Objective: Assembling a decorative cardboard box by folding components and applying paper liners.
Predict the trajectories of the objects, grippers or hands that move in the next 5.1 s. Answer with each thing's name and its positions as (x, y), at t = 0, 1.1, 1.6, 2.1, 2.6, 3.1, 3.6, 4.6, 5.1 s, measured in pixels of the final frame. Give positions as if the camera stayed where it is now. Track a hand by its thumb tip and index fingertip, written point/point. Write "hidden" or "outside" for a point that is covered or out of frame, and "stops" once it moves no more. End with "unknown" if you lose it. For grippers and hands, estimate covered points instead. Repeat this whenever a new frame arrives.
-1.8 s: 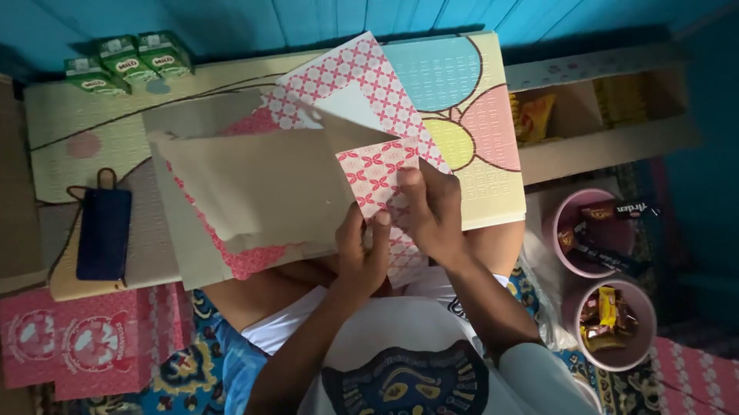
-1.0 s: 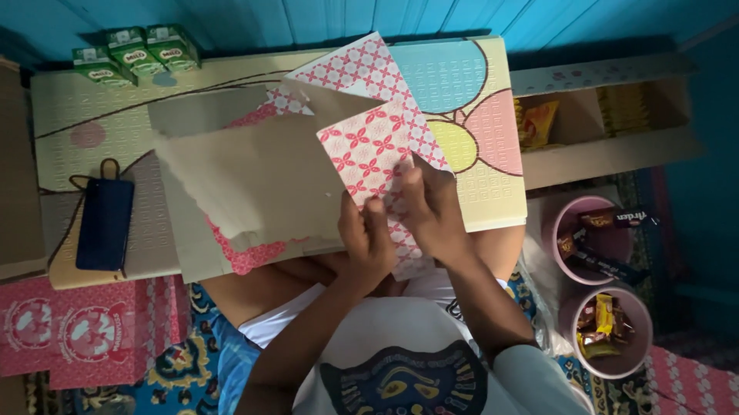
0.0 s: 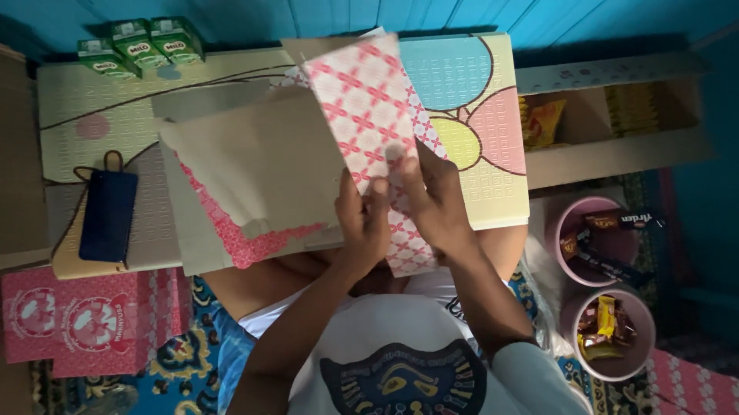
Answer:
pink patterned cardboard box blank: (307, 144) (309, 124) (310, 121) (308, 130) (321, 152) (310, 151) (319, 163) (302, 159) (322, 147)
left hand: (382, 181)/(375, 166) (368, 164)/(372, 161) (369, 164)/(372, 152) (378, 150)/(372, 149) (348, 190)/(330, 151) (349, 191)/(330, 153) (296, 185)/(286, 169) (255, 237)/(261, 236) (226, 149)/(195, 137)
right hand: (406, 158)/(395, 190) (403, 156)/(379, 144) (411, 171)/(383, 180) (413, 175)/(393, 183) (390, 180)/(400, 145) (378, 172)/(389, 167) (437, 166)/(443, 146) (290, 111)/(276, 79) (294, 141)/(284, 98)

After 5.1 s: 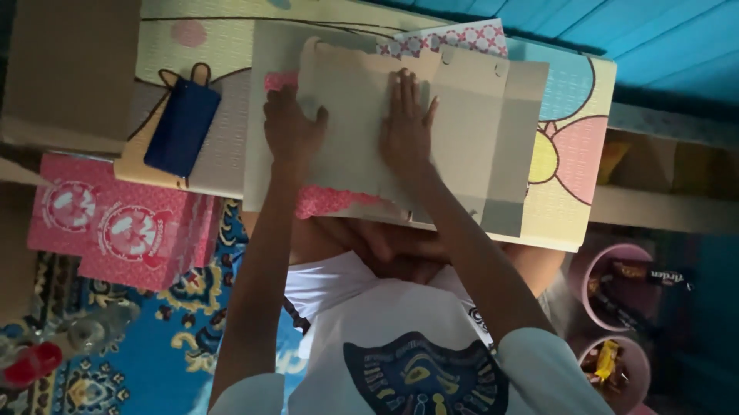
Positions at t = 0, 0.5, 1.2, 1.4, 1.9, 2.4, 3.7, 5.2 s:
pink patterned cardboard box blank: (416, 136) (421, 135) (421, 148) (406, 152) (471, 82) (417, 150) stops
left hand: (321, 112)/(296, 91) (309, 115)/(307, 98) (311, 153)/(303, 125) (260, 185)/(303, 152) (298, 89)/(294, 47) (354, 60)/(362, 42) (446, 143)/(454, 105) (445, 160)/(453, 125)
right hand: (390, 122)/(397, 77) (389, 125)/(398, 81) (325, 82)/(326, 92) (346, 61)/(348, 62) (603, 118)/(600, 111) (525, 188)/(525, 189) (531, 199)/(542, 160) (522, 204)/(543, 162)

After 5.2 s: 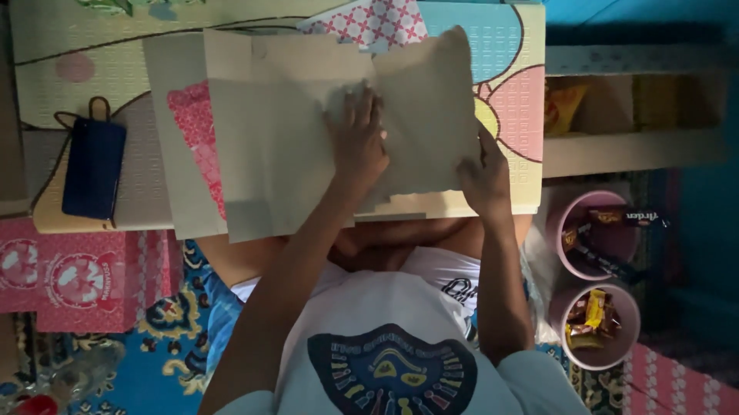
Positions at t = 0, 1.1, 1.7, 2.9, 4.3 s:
left hand: (381, 135)/(378, 96) (384, 148)/(384, 117) (383, 155)/(383, 123) (382, 163)/(382, 130) (384, 175)/(382, 140)
right hand: (460, 165)/(473, 116) (455, 165)/(473, 116) (449, 172)/(478, 119) (441, 179)/(470, 124) (442, 186)/(479, 136)

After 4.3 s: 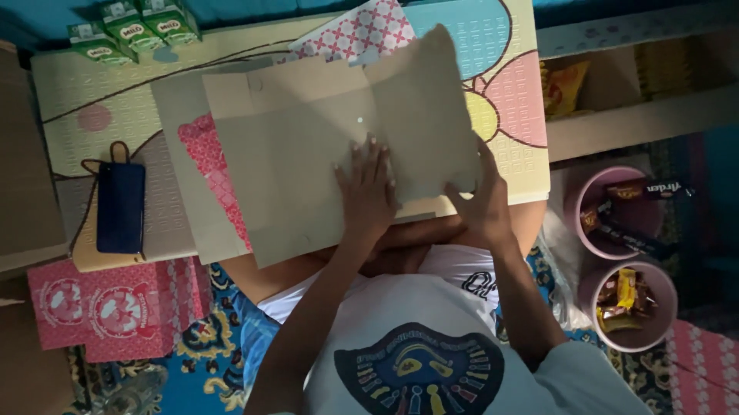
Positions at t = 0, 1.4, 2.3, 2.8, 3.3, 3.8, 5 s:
left hand: (391, 182)/(385, 149) (392, 191)/(392, 170) (393, 196)/(396, 178) (393, 202)/(395, 186) (392, 202)/(396, 185) (391, 208)/(397, 188) (388, 211)/(397, 193)
right hand: (449, 188)/(480, 135) (457, 180)/(482, 145) (449, 183)/(467, 157) (450, 178)/(447, 177) (429, 188)/(439, 173) (425, 188)/(432, 175) (415, 185)/(428, 168)

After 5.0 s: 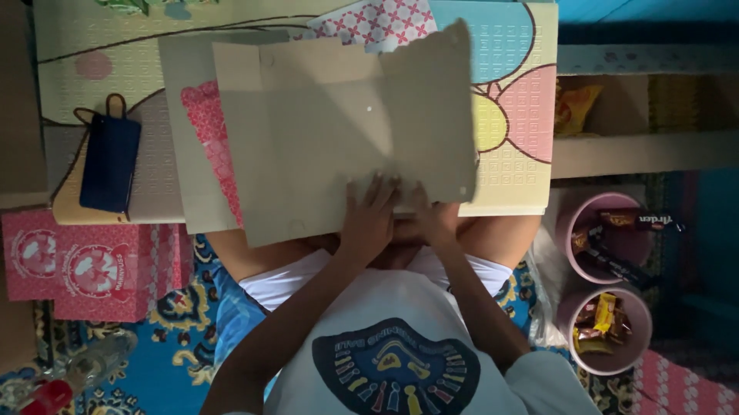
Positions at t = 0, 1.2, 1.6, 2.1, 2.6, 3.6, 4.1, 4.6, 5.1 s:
pink patterned cardboard box blank: (349, 136) (319, 137) (322, 135) (339, 155) (368, 93) (367, 100) (366, 98) stops
left hand: (388, 210)/(399, 193) (357, 160)/(319, 121) (345, 166)/(320, 129) (342, 189)/(329, 126) (281, 135)/(287, 77) (330, 169)/(310, 171) (324, 167)/(303, 176) (321, 168)/(305, 175) (360, 158)/(302, 144)
right hand: (418, 188)/(434, 173) (376, 201)/(370, 163) (409, 96)/(400, 85) (410, 104)/(398, 66) (449, 130)/(453, 113) (422, 155)/(438, 143) (419, 154)/(437, 146) (419, 154)/(437, 149) (398, 156)/(448, 120)

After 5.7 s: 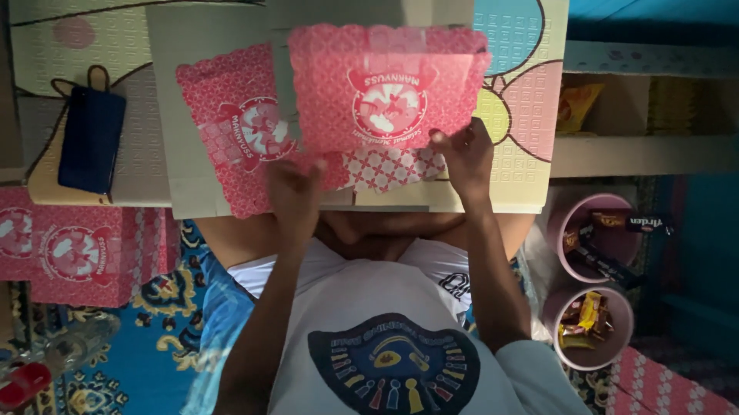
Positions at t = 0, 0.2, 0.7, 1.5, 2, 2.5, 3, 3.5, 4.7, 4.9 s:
pink patterned cardboard box blank: (381, 74) (383, 73) (367, 92) (375, 100) (382, 98) (387, 96) (389, 92) (394, 91) stops
left hand: (327, 167)/(297, 172) (385, 179)/(382, 165) (384, 154)/(379, 156) (362, 156)/(369, 155) (364, 155)/(371, 158) (347, 157)/(376, 161) (340, 161)/(382, 163) (326, 164)/(356, 146) (339, 164)/(361, 157) (328, 160)/(364, 168)
right hand: (432, 134)/(453, 128) (436, 135)/(449, 132) (461, 159)/(448, 170) (434, 151)/(413, 179) (425, 153)/(406, 180) (416, 154)/(400, 179) (401, 155)/(395, 176) (399, 148)/(385, 175) (382, 158)/(381, 188) (374, 155)/(376, 196)

